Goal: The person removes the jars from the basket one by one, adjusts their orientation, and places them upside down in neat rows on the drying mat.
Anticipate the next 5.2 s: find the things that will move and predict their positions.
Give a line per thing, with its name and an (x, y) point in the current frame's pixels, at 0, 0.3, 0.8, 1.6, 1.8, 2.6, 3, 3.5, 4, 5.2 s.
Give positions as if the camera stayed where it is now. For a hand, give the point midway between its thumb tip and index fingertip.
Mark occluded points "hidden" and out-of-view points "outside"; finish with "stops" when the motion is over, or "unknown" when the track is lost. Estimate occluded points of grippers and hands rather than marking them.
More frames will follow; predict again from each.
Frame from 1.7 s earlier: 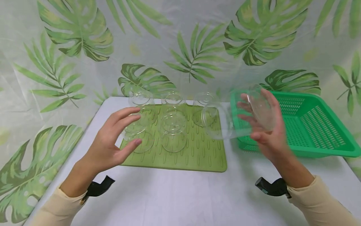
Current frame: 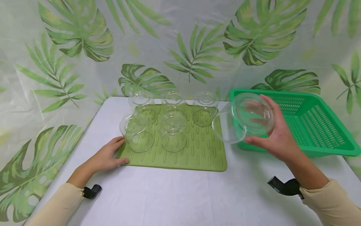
clear plastic jar: (244, 118) (234, 119) (225, 122) (211, 131) (208, 133) stops
right hand: (252, 117) (242, 118) (231, 119) (215, 126) stops

